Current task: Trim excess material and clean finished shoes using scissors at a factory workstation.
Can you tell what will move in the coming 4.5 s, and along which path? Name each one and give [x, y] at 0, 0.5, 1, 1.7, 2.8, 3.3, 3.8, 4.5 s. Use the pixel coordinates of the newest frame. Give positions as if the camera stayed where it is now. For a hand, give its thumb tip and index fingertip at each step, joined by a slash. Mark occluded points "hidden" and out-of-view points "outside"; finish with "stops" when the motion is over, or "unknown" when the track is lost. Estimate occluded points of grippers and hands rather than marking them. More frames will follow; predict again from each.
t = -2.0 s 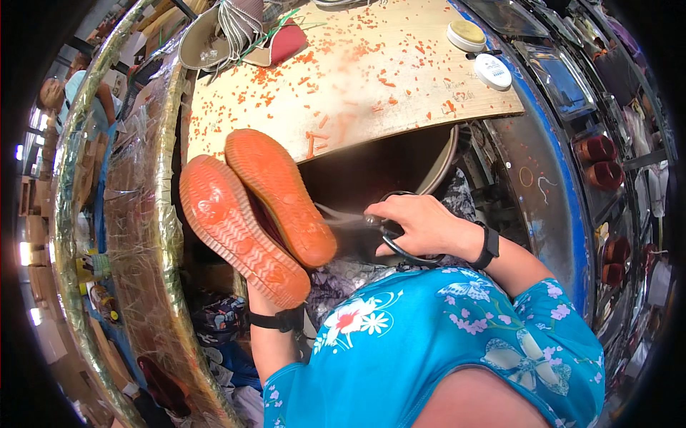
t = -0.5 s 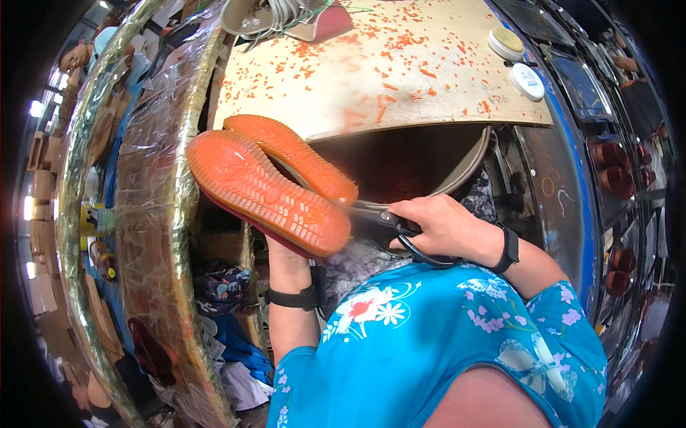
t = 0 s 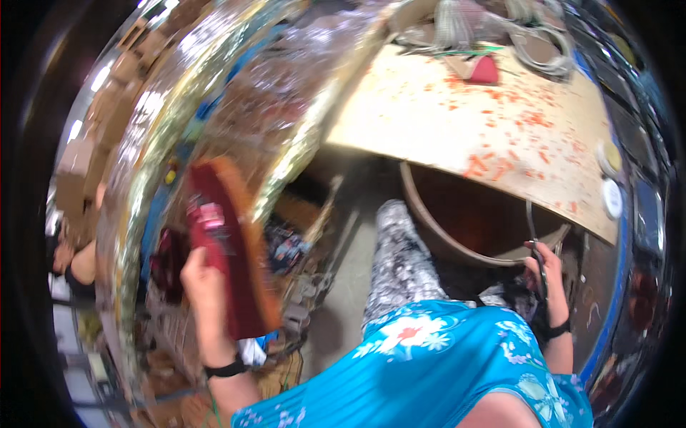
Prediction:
black-handled scissors: [535, 251] [590, 303] [562, 217] [497, 202] [542, 214] [510, 218] [548, 290] [644, 205]
pair of maroon shoes with orange soles: [230, 248] [182, 265] [154, 275] [155, 260] [155, 260] [155, 260] hidden hidden
pair of maroon shoes with orange soles: [169, 265] [169, 265] [169, 265] [181, 216] [309, 25] stops
pair of maroon shoes with orange soles: [641, 300] [641, 300] [641, 300] [641, 300] [641, 300] [641, 300] [641, 300] [660, 225]
left hand: [208, 264]/[216, 249] [345, 166]/[341, 150] [161, 287]/[151, 282] [203, 252]/[185, 227] [192, 199]/[179, 188] [144, 231]/[139, 221] [274, 35]/[271, 30] [492, 148]/[487, 148]
right hand: [521, 256]/[522, 240] [580, 304]/[593, 296] [555, 234]/[562, 209] [499, 223]/[501, 189] [538, 233]/[544, 205] [506, 236]/[511, 207] [537, 299]/[549, 289] [633, 202]/[642, 195]

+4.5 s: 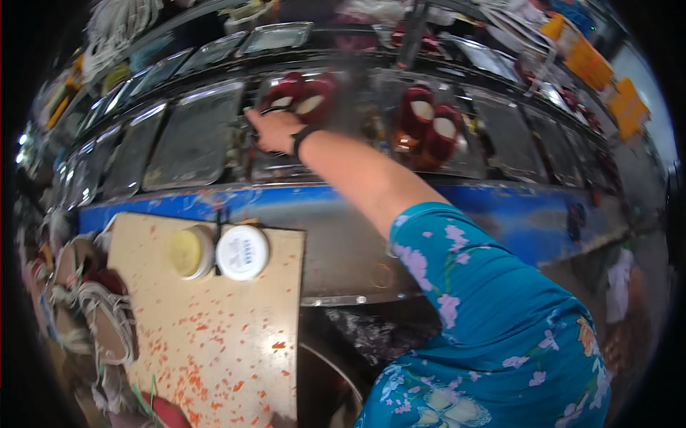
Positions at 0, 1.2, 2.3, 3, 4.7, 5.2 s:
black-handled scissors: [268, 111] outside outside outside [325, 357] [316, 379]
pair of maroon shoes with orange soles: [300, 100] outside outside outside hidden hidden
pair of maroon shoes with orange soles: [427, 128] [427, 128] [427, 128] [427, 128] [427, 128] [368, 113]
right hand: [264, 140]/[254, 114] outside outside outside [349, 363]/[327, 337] [329, 123]/[323, 97]

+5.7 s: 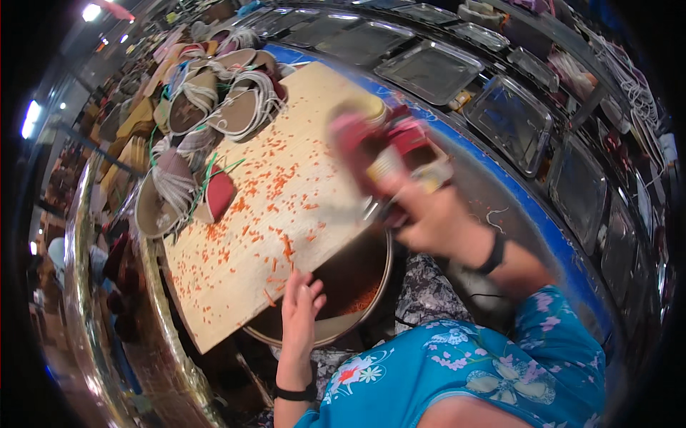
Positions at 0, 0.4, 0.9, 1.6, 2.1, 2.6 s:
black-handled scissors: [388, 203] [303, 365] [356, 283] [315, 299] [328, 307] [331, 333]
pair of maroon shoes with orange soles: [388, 155] [292, 292] [273, 323] [297, 335] [297, 327] [258, 333]
left hand: [303, 289]/[302, 277] [276, 324]/[268, 323] [264, 341]/[270, 333] [281, 356]/[290, 344] [272, 346]/[286, 335] [250, 345]/[262, 323]
right hand: [394, 216]/[386, 180] [324, 357]/[292, 352] [354, 304]/[347, 285] [319, 322]/[316, 294] [334, 333]/[329, 306] [348, 345]/[334, 325]

